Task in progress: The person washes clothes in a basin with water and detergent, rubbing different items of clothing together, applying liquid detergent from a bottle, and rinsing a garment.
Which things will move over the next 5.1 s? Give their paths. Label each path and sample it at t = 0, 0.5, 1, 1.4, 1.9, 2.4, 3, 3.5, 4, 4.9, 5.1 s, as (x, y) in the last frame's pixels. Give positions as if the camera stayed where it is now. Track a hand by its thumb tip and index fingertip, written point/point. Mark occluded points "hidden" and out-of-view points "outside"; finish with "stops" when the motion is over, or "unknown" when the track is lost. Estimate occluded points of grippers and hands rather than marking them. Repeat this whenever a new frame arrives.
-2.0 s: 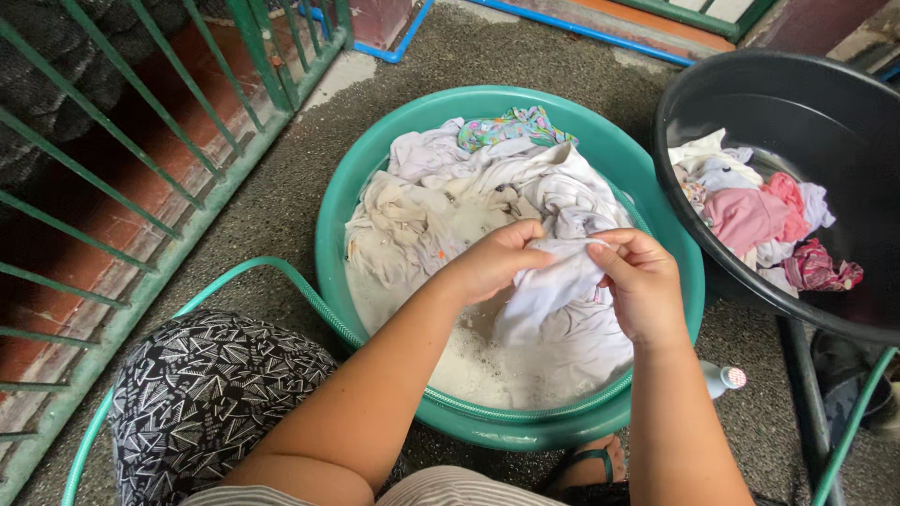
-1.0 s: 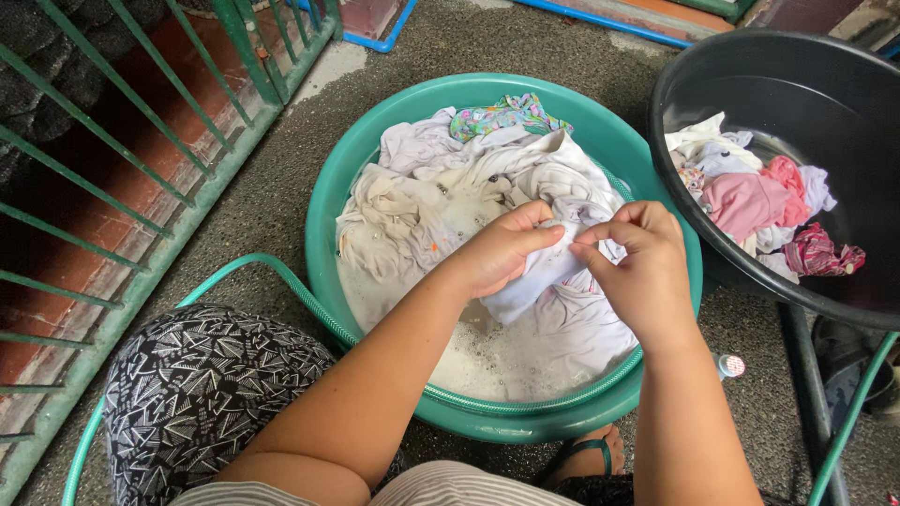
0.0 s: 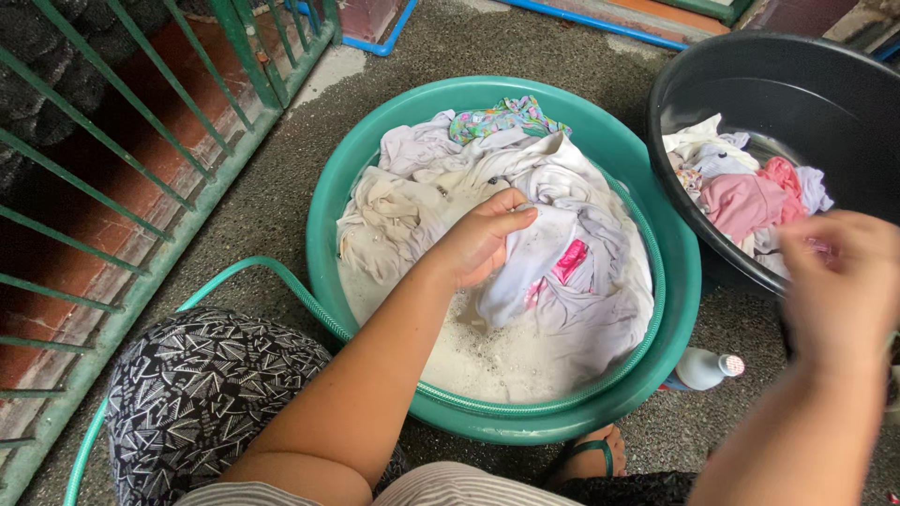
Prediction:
small white garment: (526, 263) (527, 257) (530, 263) (532, 267) (533, 268) (537, 270) (516, 320) (516, 320) (516, 320) hidden hidden
left hand: (533, 211)/(534, 214) (529, 209)/(539, 206) (536, 215)/(538, 217) (540, 220)/(535, 224) (549, 227)/(548, 229) (549, 230)/(549, 230) (558, 255)/(554, 253) (558, 205)/(558, 189) (327, 92)/(315, 93) (290, 182)/(283, 181) (300, 197)/(295, 194)
right hand: (777, 235)/(787, 240) (820, 408)/(846, 434) (706, 305)/(727, 309) (755, 305)/(776, 315) (741, 230)/(682, 199) (790, 245)/(722, 196) (776, 268)/(708, 187) (617, 243)/(560, 193) (514, 164)/(489, 161) (404, 254)/(389, 258) (338, 181)/(316, 185)

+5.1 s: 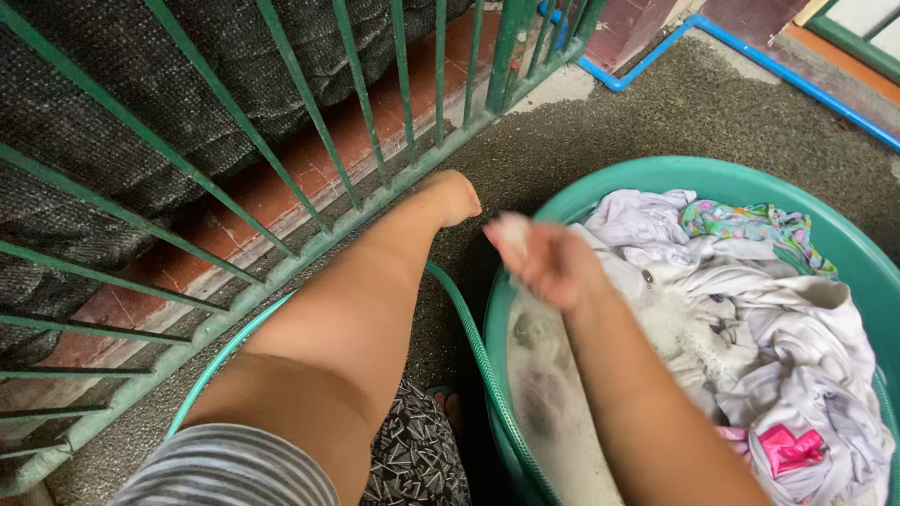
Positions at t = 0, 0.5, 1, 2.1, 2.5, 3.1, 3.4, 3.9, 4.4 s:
small white garment: hidden hidden hidden hidden hidden (661, 484) (643, 468) (810, 464) (676, 443)
left hand: (476, 215)/(470, 210) (472, 201)/(465, 198) (479, 198)/(460, 213) (478, 208)/(459, 174) (573, 302)/(551, 274) (613, 310)/(600, 273) (700, 397)/(681, 367) (833, 402)/(817, 412) (683, 409)/(669, 400)
right hand: (534, 229)/(510, 224) (494, 161)/(477, 171) (555, 198)/(527, 201) (660, 386)/(659, 365) (619, 435)/(633, 402) (711, 426)/(718, 403) (677, 460)/(674, 429) (846, 468)/(838, 446) (701, 424)/(704, 419)

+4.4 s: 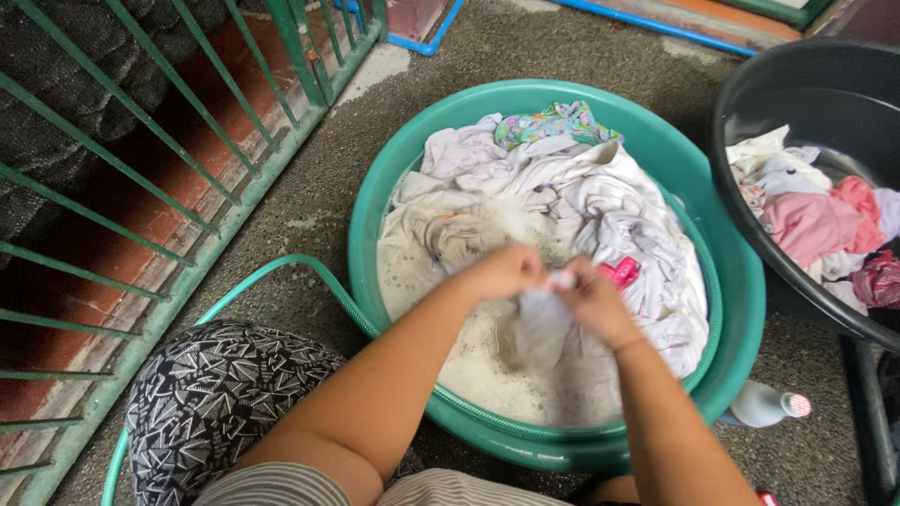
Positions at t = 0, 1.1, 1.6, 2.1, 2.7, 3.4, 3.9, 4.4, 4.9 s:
small white garment: (543, 315) (558, 278) (543, 299) (530, 319) (555, 275) (577, 266) (580, 283) (595, 287) (591, 289)
white detergent bottle with red label: (759, 406) (759, 406) (759, 406) (759, 406) (759, 406) (759, 406) (759, 406) (765, 401) (888, 377)
left hand: (541, 287)/(532, 285) (573, 211)/(578, 239) (554, 226)/(561, 245) (557, 225)/(568, 244) (559, 215)/(574, 246) (601, 244)/(599, 227) (598, 250)/(613, 248) (601, 257)/(621, 244) (600, 250)/(621, 239)
right hand: (552, 290)/(554, 285) (557, 223)/(564, 237) (524, 240)/(540, 265) (545, 223)/(550, 247) (594, 202)/(586, 231) (640, 240)/(645, 230) (831, 377)/(876, 393) (782, 387)/(790, 403) outside

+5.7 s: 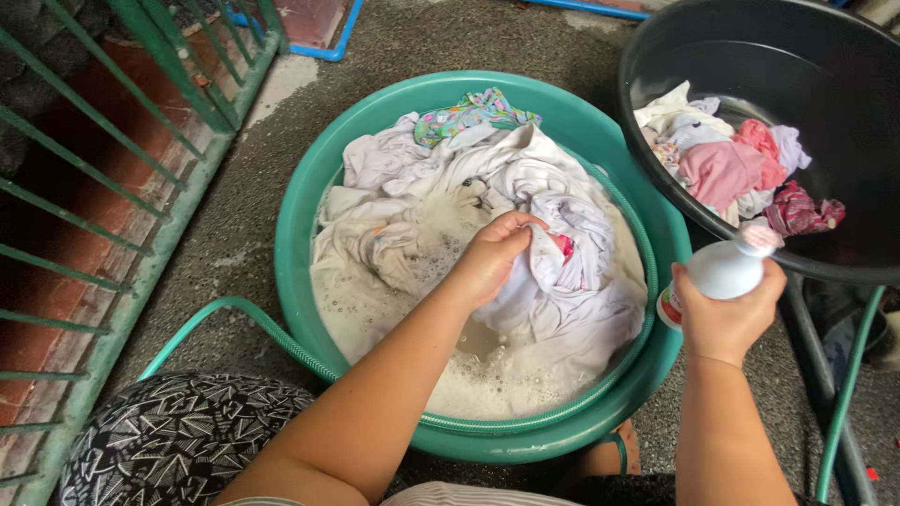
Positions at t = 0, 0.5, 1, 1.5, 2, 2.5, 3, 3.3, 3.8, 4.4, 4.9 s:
small white garment: (532, 275) (517, 278) (514, 284) (524, 280) (516, 271) (510, 267) (515, 281) (490, 294) (494, 291) (488, 289) (484, 287)
white detergent bottle with red label: (717, 275) (614, 253) (625, 234) (618, 230) (757, 305) (711, 349) (701, 359) stops
left hand: (530, 232)/(544, 227) (517, 222)/(528, 221) (519, 231)/(529, 231) (528, 233)/(539, 228) (519, 227)/(531, 222) (514, 225)/(527, 225) (532, 229)/(533, 215) (519, 232)/(516, 224) (500, 231)/(513, 225) (476, 198)/(481, 239) (482, 219)/(498, 242)
right hand: (676, 270)/(749, 261) (597, 263)/(595, 217) (596, 246)/(579, 213) (604, 245)/(605, 191) (736, 293)/(794, 289) (684, 337)/(726, 353) (546, 239)/(545, 224) (509, 240)/(512, 231) (495, 219)/(512, 234) (445, 254)/(460, 264) (476, 222)/(487, 244)

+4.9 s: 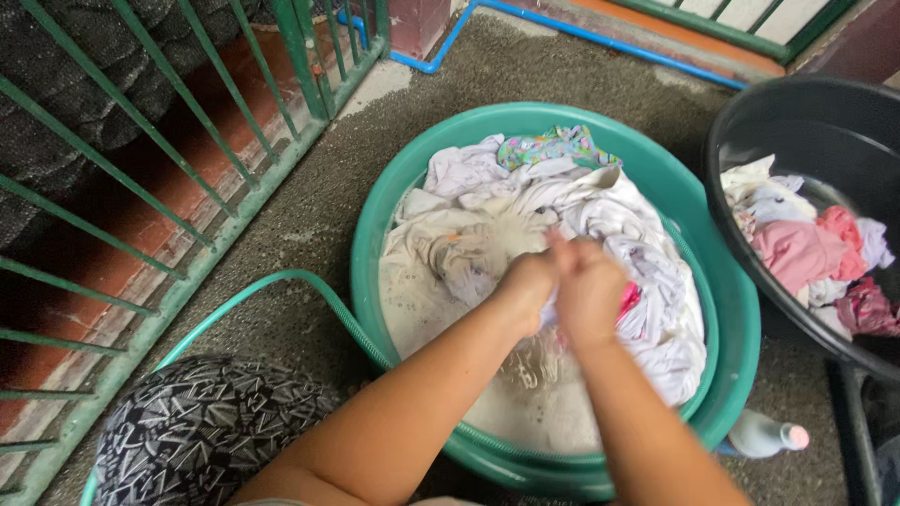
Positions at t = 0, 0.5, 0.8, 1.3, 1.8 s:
left hand: (560, 245)/(571, 270) (573, 248)/(579, 273) (572, 247)/(581, 276) (542, 278)/(545, 287) (533, 262)/(537, 278)
right hand: (558, 246)/(563, 270) (547, 261)/(561, 286) (547, 263)/(558, 284) (562, 269)/(562, 287) (567, 273)/(559, 279)

